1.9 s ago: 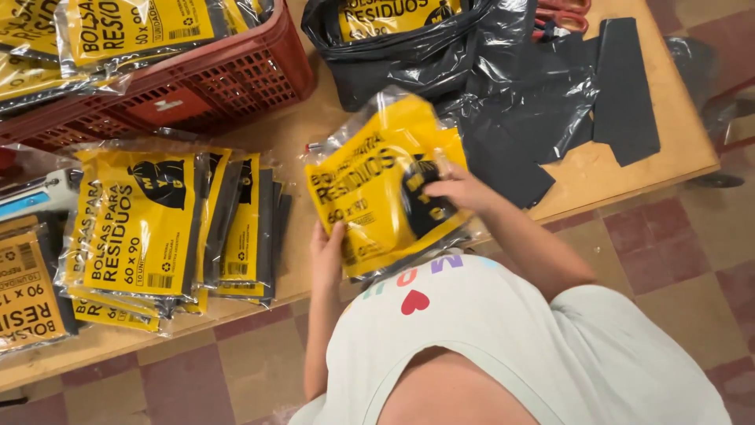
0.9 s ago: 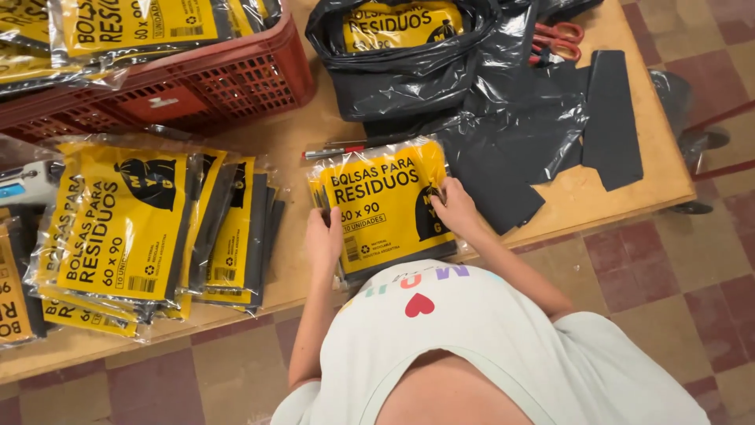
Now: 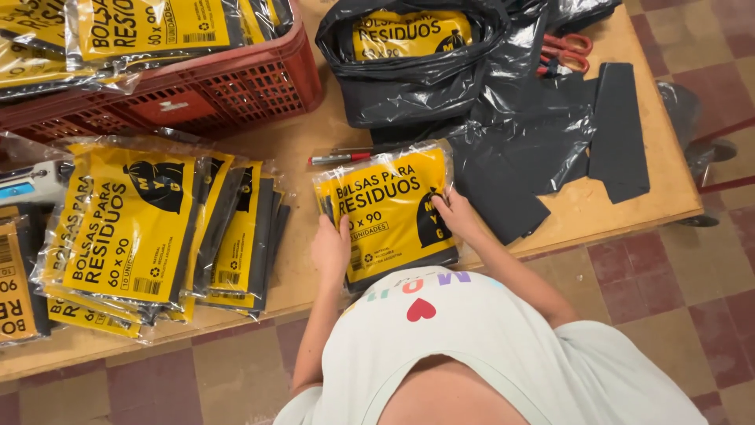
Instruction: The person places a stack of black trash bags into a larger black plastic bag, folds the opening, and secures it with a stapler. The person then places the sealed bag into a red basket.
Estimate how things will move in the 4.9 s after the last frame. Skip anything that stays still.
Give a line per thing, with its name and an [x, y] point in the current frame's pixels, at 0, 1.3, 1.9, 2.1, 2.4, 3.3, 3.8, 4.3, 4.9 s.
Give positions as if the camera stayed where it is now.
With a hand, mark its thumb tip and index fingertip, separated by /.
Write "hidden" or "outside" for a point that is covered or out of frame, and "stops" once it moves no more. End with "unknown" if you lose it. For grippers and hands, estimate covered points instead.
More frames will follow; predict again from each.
left hand: [347, 216]/[337, 226] [348, 222]/[329, 224] [352, 225]/[342, 235] stops
right hand: [425, 196]/[434, 202] [433, 196]/[434, 193] [434, 199]/[432, 194] [434, 200]/[433, 195] [436, 199]/[435, 194] [440, 200]/[439, 194] [438, 198]/[437, 195] stops

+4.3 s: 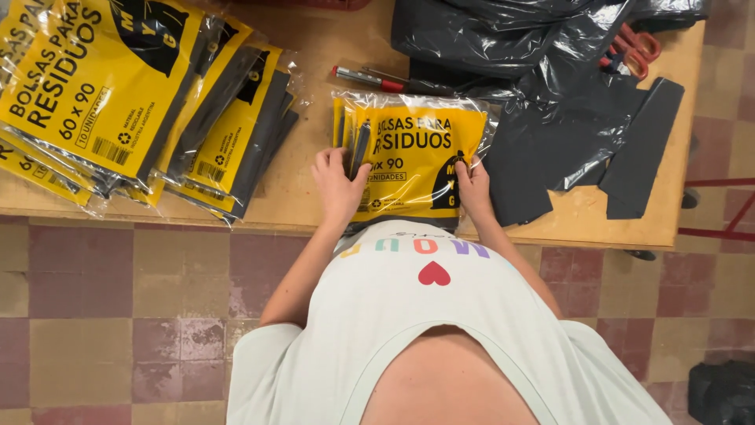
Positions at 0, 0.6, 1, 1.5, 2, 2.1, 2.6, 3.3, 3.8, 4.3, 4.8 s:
stack of yellow trash bag packets: [409, 159] [409, 159] [407, 157] [408, 155] [407, 155] [407, 155] [411, 155] [391, 173] [391, 176] [409, 209] [439, 124]
left hand: [368, 166]/[347, 153] [371, 166]/[347, 151] [370, 167]/[344, 155] [372, 166]/[343, 151] [372, 163]/[340, 149] [373, 163]/[339, 149] [374, 163]/[342, 149] [348, 170]/[315, 162] [363, 235]/[354, 238] [396, 243]/[395, 232] [402, 156]/[366, 156]
right hand: [460, 161]/[458, 156] [457, 159]/[458, 149] [457, 159]/[457, 151] [461, 159]/[462, 148] [460, 159]/[460, 147] [459, 159]/[460, 147] [458, 156]/[458, 146] [414, 145]/[433, 111] [377, 137]/[386, 112] [404, 196]/[379, 180] [479, 143]/[455, 102]

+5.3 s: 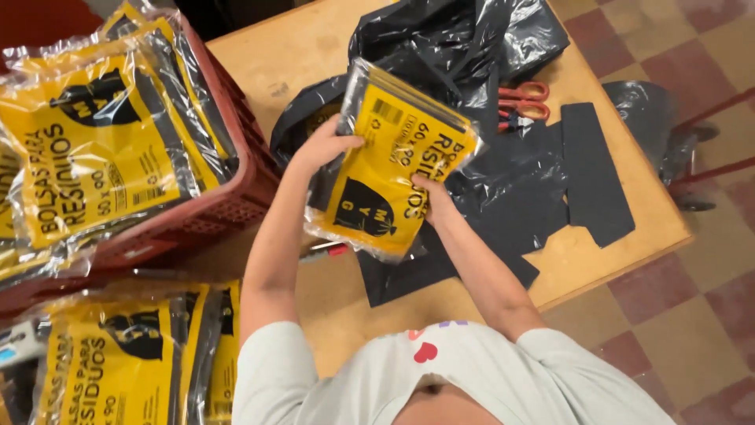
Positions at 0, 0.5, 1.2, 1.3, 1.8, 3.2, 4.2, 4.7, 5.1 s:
stack of yellow trash bag packets: [389, 163] [400, 182] [409, 158] [411, 154] [389, 128] [387, 131] [387, 139] [387, 137] [382, 140]
large black plastic bag: [309, 124] [350, 99] [344, 128] [340, 124] [338, 142] [360, 144] [359, 148] [359, 144] [355, 129]
left hand: [377, 142]/[367, 124] [353, 82]/[348, 64] [326, 173]/[318, 167] [333, 183]/[323, 175] [365, 214]/[356, 214] [438, 135]/[430, 137] [446, 134]/[439, 137] [446, 139]/[439, 140] [450, 139]/[433, 143]
right hand: [407, 171]/[413, 169] [422, 172]/[424, 176] [440, 145]/[439, 153] [436, 142]/[436, 151] [375, 136]/[388, 142] [436, 149]/[441, 138] [417, 84]/[414, 75] [419, 91]/[421, 87] [406, 51]/[402, 50]

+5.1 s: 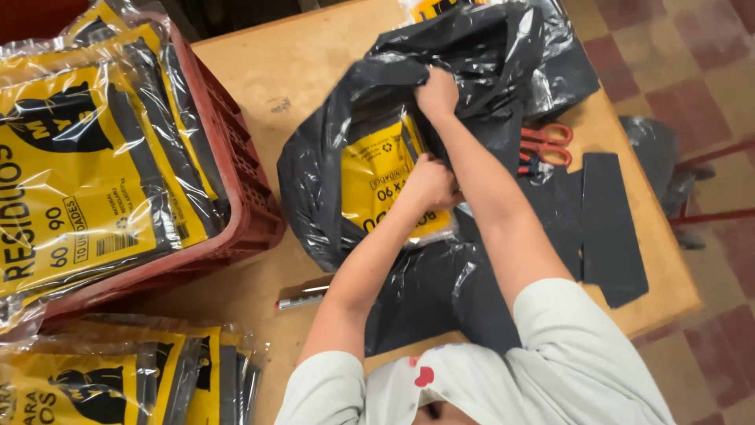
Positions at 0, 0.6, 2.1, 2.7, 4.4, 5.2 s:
stack of yellow trash bag packets: [389, 183] [393, 177] [385, 172] [379, 175] outside outside
large black plastic bag: [360, 165] [364, 175] [392, 186] [393, 188] outside outside
left hand: [464, 192]/[444, 191] [450, 213]/[444, 178] [449, 185]/[447, 182] [436, 189]/[438, 176] outside outside
right hand: [424, 87]/[419, 84] [470, 155]/[471, 146] [490, 167]/[484, 170] [487, 181]/[504, 161] [470, 345]/[449, 357] outside

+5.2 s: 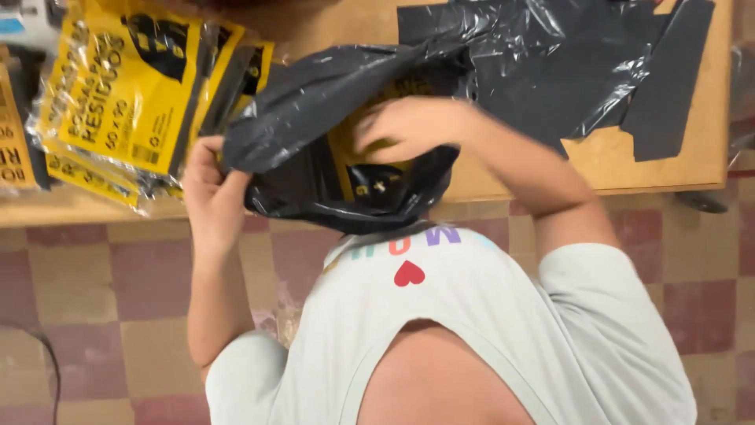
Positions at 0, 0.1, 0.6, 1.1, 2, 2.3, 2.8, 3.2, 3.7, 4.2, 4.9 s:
stack of yellow trash bag packets: [375, 153] [371, 163] [365, 147] [360, 136] [383, 140] [384, 124] [386, 108] [384, 114] [392, 139] [394, 138] [389, 91]
large black plastic bag: [348, 142] [350, 136] [348, 128] [333, 117] [345, 137] [359, 134] [375, 125] [387, 126] [378, 129] [379, 132] [371, 111]
left hand: [246, 164]/[238, 151] [252, 167]/[243, 151] [278, 165]/[274, 150] [251, 142]/[237, 130] [308, 148]/[304, 146] [419, 129]/[422, 130] [450, 127]/[454, 112] [445, 135]/[436, 130] [427, 119]/[424, 113] [443, 107]/[439, 102] [353, 87]/[326, 3]
right hand: [373, 156]/[365, 150] [347, 152]/[345, 143] [324, 123]/[323, 108] [306, 126]/[305, 105] [482, 131]/[487, 94] [456, 90]/[457, 75] [488, 45]/[489, 41] [498, 57]/[495, 45] [486, 53]/[482, 44] [493, 55]/[491, 47] [360, 190]/[377, 148]

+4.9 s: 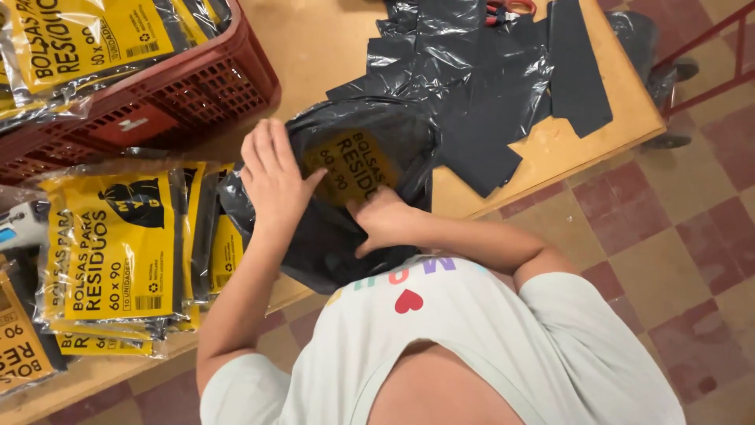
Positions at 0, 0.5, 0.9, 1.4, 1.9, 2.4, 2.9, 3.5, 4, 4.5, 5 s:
large black plastic bag: [342, 189] [343, 204] [341, 209] [341, 208] [345, 194] [345, 195] [345, 191] [344, 193] [341, 191] [344, 194] [341, 197]
blue-handled screwdriver: hidden hidden hidden [333, 128] [333, 128] [333, 128] [333, 128] [330, 122] [340, 47] [401, 221] [351, 120]
left hand: [320, 175]/[274, 124] [319, 214]/[320, 208] [294, 259]/[285, 243] [338, 230]/[325, 204] [352, 220]/[336, 190] [347, 220]/[344, 198] [349, 210]/[343, 193] [347, 217]/[343, 196] [345, 222]/[339, 195] [341, 223]/[334, 198] [338, 216]/[340, 205]
right hand: [358, 258]/[360, 215] [319, 216]/[328, 218] [343, 206]/[335, 203] [337, 222]/[322, 208] [363, 201]/[350, 195] [330, 119]/[331, 115] [349, 114]/[345, 112] [326, 111]/[321, 114] [354, 22]/[347, 36] [396, 231]/[369, 235] [377, 139]/[376, 113]

